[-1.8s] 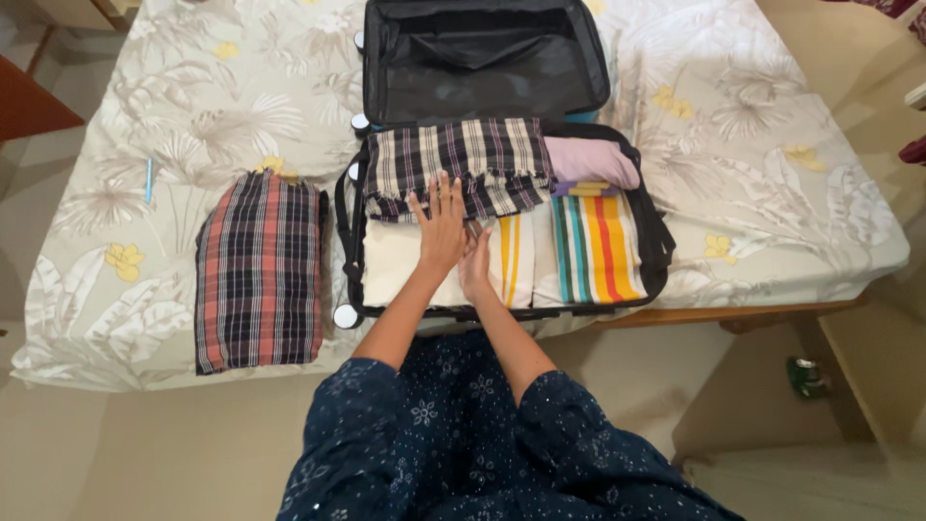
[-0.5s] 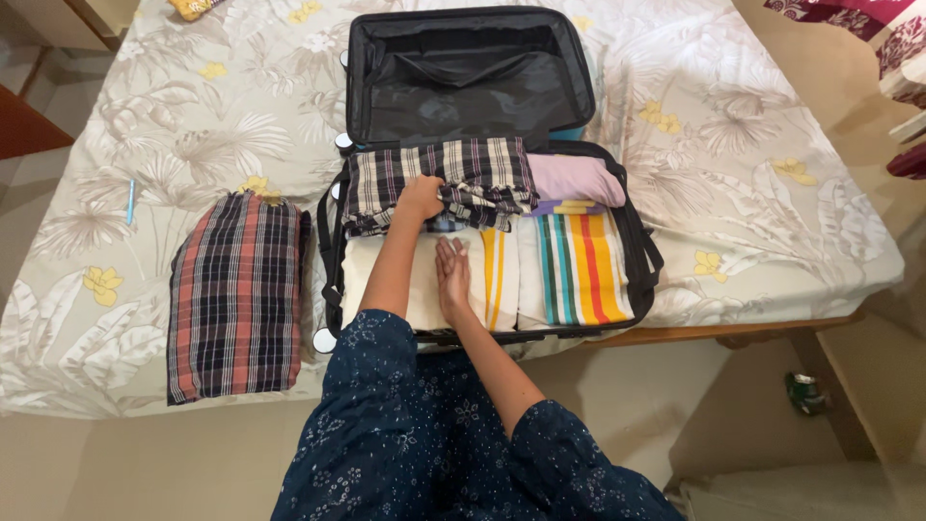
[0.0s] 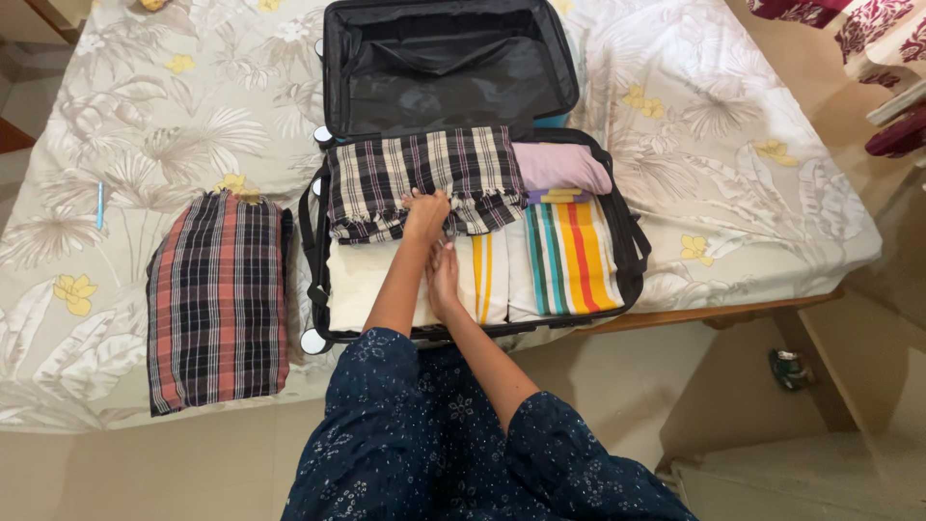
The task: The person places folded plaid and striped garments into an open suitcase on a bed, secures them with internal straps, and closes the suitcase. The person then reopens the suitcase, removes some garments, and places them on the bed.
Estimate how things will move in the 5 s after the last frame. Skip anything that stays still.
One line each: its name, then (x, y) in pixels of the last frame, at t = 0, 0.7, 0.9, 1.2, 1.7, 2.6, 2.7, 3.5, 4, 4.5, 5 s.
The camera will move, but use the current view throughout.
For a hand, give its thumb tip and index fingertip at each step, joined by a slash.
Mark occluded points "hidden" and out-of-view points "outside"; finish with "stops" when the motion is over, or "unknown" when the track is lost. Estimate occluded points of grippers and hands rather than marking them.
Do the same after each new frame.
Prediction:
black, white and purple plaid cloth: (425, 182) (421, 172) (416, 173) (407, 174) (421, 186) (406, 212) (407, 210) (414, 203) (398, 225) (265, 301) (136, 282)
left hand: (433, 224)/(426, 197) (419, 190)/(413, 169) (399, 192)/(387, 170) (382, 199)/(381, 181) (423, 219)/(420, 192) (422, 245)/(414, 240) (418, 246)/(411, 237) (282, 444)/(275, 434) (277, 417)/(285, 392) (221, 434)/(231, 401) (86, 404)/(90, 383)
right hand: (451, 243)/(442, 235) (454, 242)/(443, 231) (451, 242)/(442, 231) (449, 242)/(441, 231) (422, 248)/(441, 226) (439, 235)/(416, 243) (438, 236)/(415, 240) (432, 231)/(431, 226) (442, 250)/(430, 245) (314, 293)/(308, 295) (184, 251)/(180, 252)

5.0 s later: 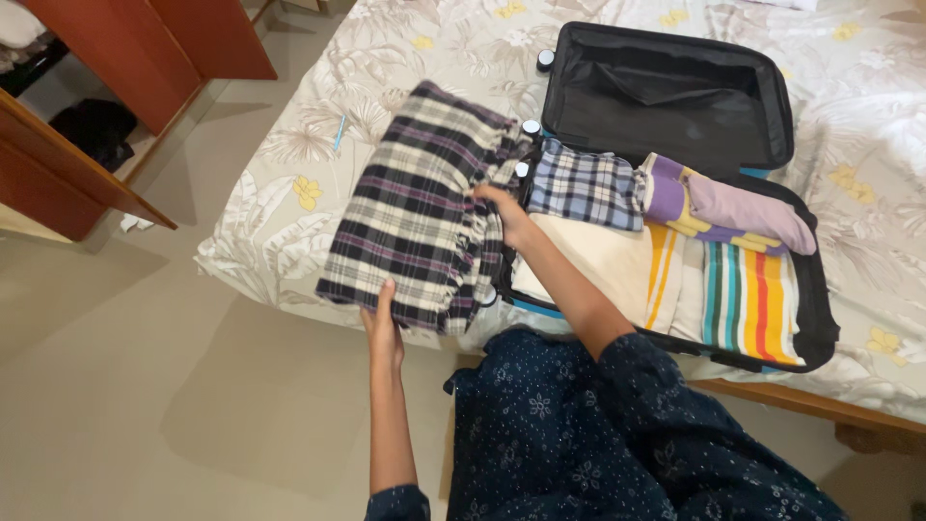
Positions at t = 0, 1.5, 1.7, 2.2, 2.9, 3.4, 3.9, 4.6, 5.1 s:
left hand: (390, 283)/(376, 271) (453, 256)/(383, 215) (456, 252)/(388, 211) (455, 252)/(389, 212) (449, 256)/(393, 214) (455, 260)/(392, 217) (471, 257)/(430, 207) (639, 337)/(629, 276) (619, 307)/(622, 265)
right hand: (475, 193)/(468, 193) (401, 199)/(416, 154) (406, 204)/(418, 169) (409, 206)/(422, 173) (444, 246)/(448, 215) (619, 266)/(622, 262) (635, 289)/(643, 300) (634, 292)/(658, 282) (663, 289)/(681, 274)

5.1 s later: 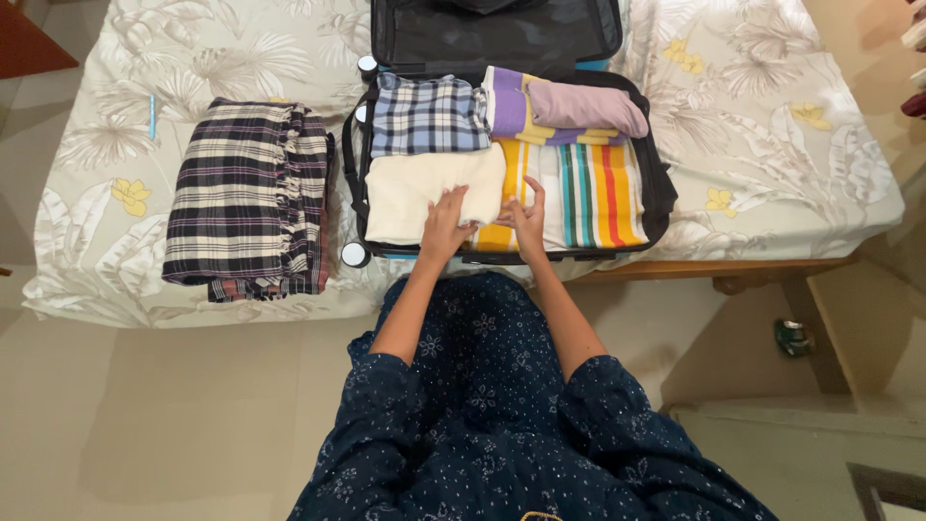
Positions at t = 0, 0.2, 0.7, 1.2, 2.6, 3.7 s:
cream folded cloth: (433, 195) (433, 195) (439, 211) (447, 213) (448, 258) (351, 309)
left hand: (477, 228)/(467, 186) (470, 228)/(461, 186) (472, 267)/(466, 222) (465, 260)/(449, 210) (362, 327)/(303, 324) (335, 383)/(340, 355)
right hand: (511, 198)/(527, 178) (507, 204)/(513, 185) (514, 194)/(518, 189) (478, 282)/(497, 247) (456, 307)/(456, 305) (398, 334)/(382, 317)

